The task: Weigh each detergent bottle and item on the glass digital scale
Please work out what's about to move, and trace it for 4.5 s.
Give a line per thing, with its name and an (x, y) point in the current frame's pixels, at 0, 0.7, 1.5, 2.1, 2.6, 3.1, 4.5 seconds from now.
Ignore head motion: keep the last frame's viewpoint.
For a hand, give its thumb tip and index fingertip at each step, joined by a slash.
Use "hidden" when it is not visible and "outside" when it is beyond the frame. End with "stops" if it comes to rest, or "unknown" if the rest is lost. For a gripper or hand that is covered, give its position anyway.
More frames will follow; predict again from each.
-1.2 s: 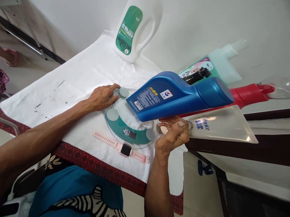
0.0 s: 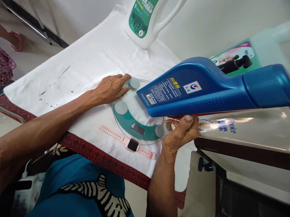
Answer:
blue plastic bottle: (200, 89) (200, 89) (201, 88) (195, 80) (208, 33) (202, 43) hidden
white detergent bottle with green label: (150, 17) (150, 17) (150, 17) (150, 17) (150, 17) (150, 17) (224, 70)
left hand: (128, 87)/(129, 81) (128, 88)/(129, 80) (127, 86)/(129, 79) (128, 85)/(129, 79) (127, 86)/(129, 81) (127, 86)/(130, 81) (132, 103)/(134, 94)
right hand: (191, 115)/(177, 116) (167, 111)/(169, 109) (163, 105)/(168, 105) (190, 79)/(204, 73) (204, 30)/(228, 30) (211, 21)/(262, 23) (267, 79)/(254, 106)

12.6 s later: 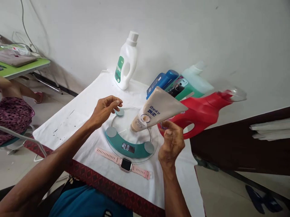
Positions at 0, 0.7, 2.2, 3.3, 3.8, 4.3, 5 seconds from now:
beige Rejoice tube: (155, 110) (155, 110) (114, 66) (118, 60) stops
dark green pump bottle: (176, 89) (176, 89) (176, 89) (173, 99) (169, 90) (151, 113) (146, 113)
left hand: (121, 100)/(122, 104) (111, 102)/(111, 108) (120, 79)/(114, 74) (175, 99)/(168, 95) (171, 89)/(163, 88) (155, 114)/(148, 112) (109, 93)/(110, 101)
right hand: (167, 129)/(164, 123) (170, 133)/(162, 132) (171, 132)/(160, 133) (174, 131)/(162, 135) (174, 132)/(161, 135) (175, 132)/(161, 135) (173, 129)/(159, 138)

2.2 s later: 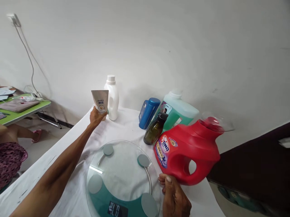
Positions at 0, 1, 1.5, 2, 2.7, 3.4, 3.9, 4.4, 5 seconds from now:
dark green pump bottle: (155, 130) (159, 132) (149, 125) (131, 158) (129, 154) (129, 154) (129, 154) (129, 156) (90, 117)
left hand: (107, 113)/(101, 109) (164, 129)/(156, 125) (152, 122)/(146, 121) (137, 159)/(129, 155) (91, 133)/(95, 139) (94, 135)/(96, 141) (97, 141)/(99, 136) (133, 178)/(129, 153) (100, 124)/(90, 116)
right hand: (168, 178)/(159, 177) (170, 178)/(159, 182) (170, 180)/(158, 182) (170, 181)/(158, 183) (169, 175)/(158, 187) (164, 173)/(157, 186) (162, 173)/(158, 187) (161, 173)/(158, 186) (161, 172)/(157, 184)

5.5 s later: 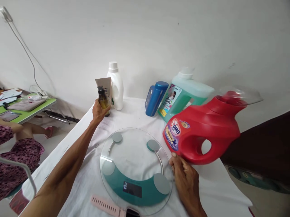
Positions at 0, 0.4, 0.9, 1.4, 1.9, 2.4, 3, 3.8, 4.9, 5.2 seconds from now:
blue plastic bottle: (155, 99) (155, 99) (155, 99) (155, 99) (157, 96) (149, 97) (133, 132) (136, 139) (136, 139) (131, 141)
dark green pump bottle: (104, 101) (108, 97) stops
left hand: (109, 107)/(102, 101) (113, 104)/(106, 97) (101, 92)/(99, 93) (98, 92)/(93, 89) (164, 100)/(155, 92) (153, 99)/(145, 96) (140, 142)/(127, 132) (104, 126)/(110, 131) (110, 132)/(115, 139) (103, 128)/(109, 137)
right hand: (173, 153)/(171, 165) (174, 152)/(172, 166) (174, 152)/(173, 166) (175, 151)/(172, 166) (178, 151)/(174, 167) (177, 153)/(172, 165) (174, 155)/(172, 167) (172, 155)/(171, 168) (167, 162)/(173, 164) (117, 153)/(144, 131)

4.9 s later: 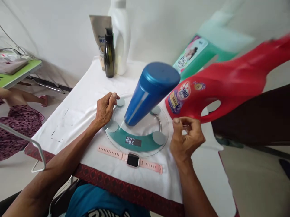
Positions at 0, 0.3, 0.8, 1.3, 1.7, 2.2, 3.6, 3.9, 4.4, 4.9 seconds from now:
blue plastic bottle: (149, 95) (143, 96) (149, 95) (154, 79) (141, 50) (138, 44) (136, 46) stops
red OMO detergent bottle: (217, 87) (217, 87) (217, 87) (217, 87) (217, 87) (217, 87) (238, 89) (220, 80) (155, 94) (164, 92)
left hand: (114, 92)/(119, 101) (105, 89)/(112, 100) (102, 88)/(110, 100) (105, 88)/(111, 99) (109, 89)/(114, 101) (110, 90)/(114, 101) (112, 93)/(114, 102) (112, 94)/(113, 102) stops
right hand: (175, 118)/(177, 121) (126, 108)/(160, 85) (138, 93)/(153, 89) (151, 64)/(170, 63) (139, 40)/(150, 33) (130, 36)/(137, 32) (252, 89)/(245, 112) (251, 83)/(235, 119) (154, 101)/(170, 123) (194, 125)/(172, 131)

